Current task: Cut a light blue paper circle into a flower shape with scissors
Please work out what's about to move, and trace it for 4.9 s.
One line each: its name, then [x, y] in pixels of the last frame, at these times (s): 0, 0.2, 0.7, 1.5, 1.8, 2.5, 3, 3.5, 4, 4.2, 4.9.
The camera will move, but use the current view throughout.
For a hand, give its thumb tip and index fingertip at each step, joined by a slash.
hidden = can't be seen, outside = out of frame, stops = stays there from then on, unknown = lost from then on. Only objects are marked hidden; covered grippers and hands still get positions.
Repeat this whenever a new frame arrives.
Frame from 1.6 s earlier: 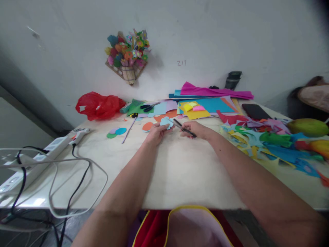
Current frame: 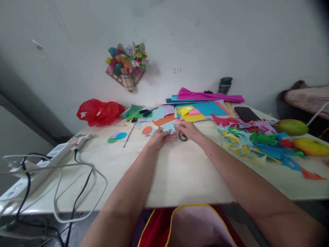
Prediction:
black-handled scissors: [181, 135] [181, 135] [181, 135] [181, 135] [181, 135] [179, 127] [179, 126] [181, 126] [181, 126] [178, 126] [178, 126]
left hand: [171, 131]/[173, 130] [172, 132]/[174, 131] [166, 125]/[173, 130] [165, 127]/[170, 131] [170, 130]/[172, 131] [165, 127]/[167, 126] [165, 127]/[166, 127] [167, 128]/[167, 127] [169, 130]/[169, 130] [171, 131]/[169, 132] [171, 132]/[171, 130]
right hand: [175, 124]/[178, 130] [174, 126]/[178, 132] [175, 127]/[178, 132] [176, 126]/[178, 132] [175, 129]/[177, 133] [182, 131]/[184, 129] [186, 132]/[184, 128] [185, 127]/[185, 121] [176, 128]/[178, 124] [174, 130]/[176, 125] [174, 130]/[175, 124]

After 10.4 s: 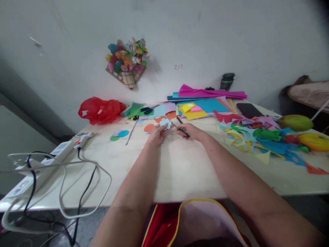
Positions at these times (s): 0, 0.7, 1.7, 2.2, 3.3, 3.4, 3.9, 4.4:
light blue paper flower: [166, 123] [165, 123] [165, 123] [165, 123] [165, 122] [166, 122] [173, 124] [172, 128]
black-handled scissors: [180, 128] [180, 129] [181, 129] [180, 129] [182, 126] [183, 125] [183, 119] [184, 119]
left hand: [167, 125]/[167, 122] [167, 125]/[167, 122] [165, 124]/[166, 122] [164, 123]/[165, 122] [165, 123]/[165, 122] [165, 123]/[166, 123] [172, 127]/[172, 127] [173, 128]/[172, 129]
right hand: [177, 132]/[177, 132] [177, 132]/[176, 132] [177, 133]/[177, 133] [178, 133]/[177, 133] [176, 129]/[178, 128] [176, 128]/[179, 127] [177, 125]/[180, 120] [179, 124]/[180, 119]

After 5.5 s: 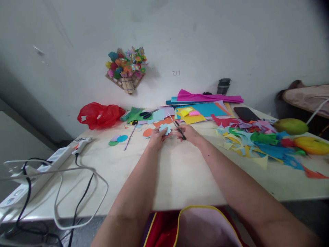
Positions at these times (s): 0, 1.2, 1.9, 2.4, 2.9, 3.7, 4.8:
right hand: [173, 135]/[176, 131] [175, 139]/[178, 138] [173, 136]/[177, 137] stops

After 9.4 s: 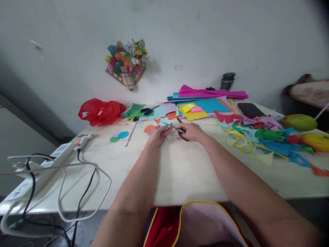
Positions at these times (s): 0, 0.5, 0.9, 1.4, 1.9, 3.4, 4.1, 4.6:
light blue paper flower: [166, 123] [166, 123] [171, 124] [173, 127] [168, 123] [167, 127] [171, 130] [171, 128]
black-handled scissors: [179, 130] [182, 126] [181, 121] [182, 121] [182, 123] [183, 127] [182, 123] [181, 122]
left hand: [167, 126]/[167, 123] [169, 126]/[169, 124] [172, 127]/[172, 125] [175, 130]/[175, 127] [170, 125]/[170, 124] [169, 128]/[170, 125] [173, 132]/[172, 131] [170, 126]/[171, 127]
right hand: [176, 137]/[178, 131] [175, 131]/[178, 127] [175, 129]/[178, 123] [178, 127]/[179, 121] [177, 126]/[179, 125] [180, 130]/[182, 132] [177, 129]/[179, 123] [177, 129]/[178, 122]

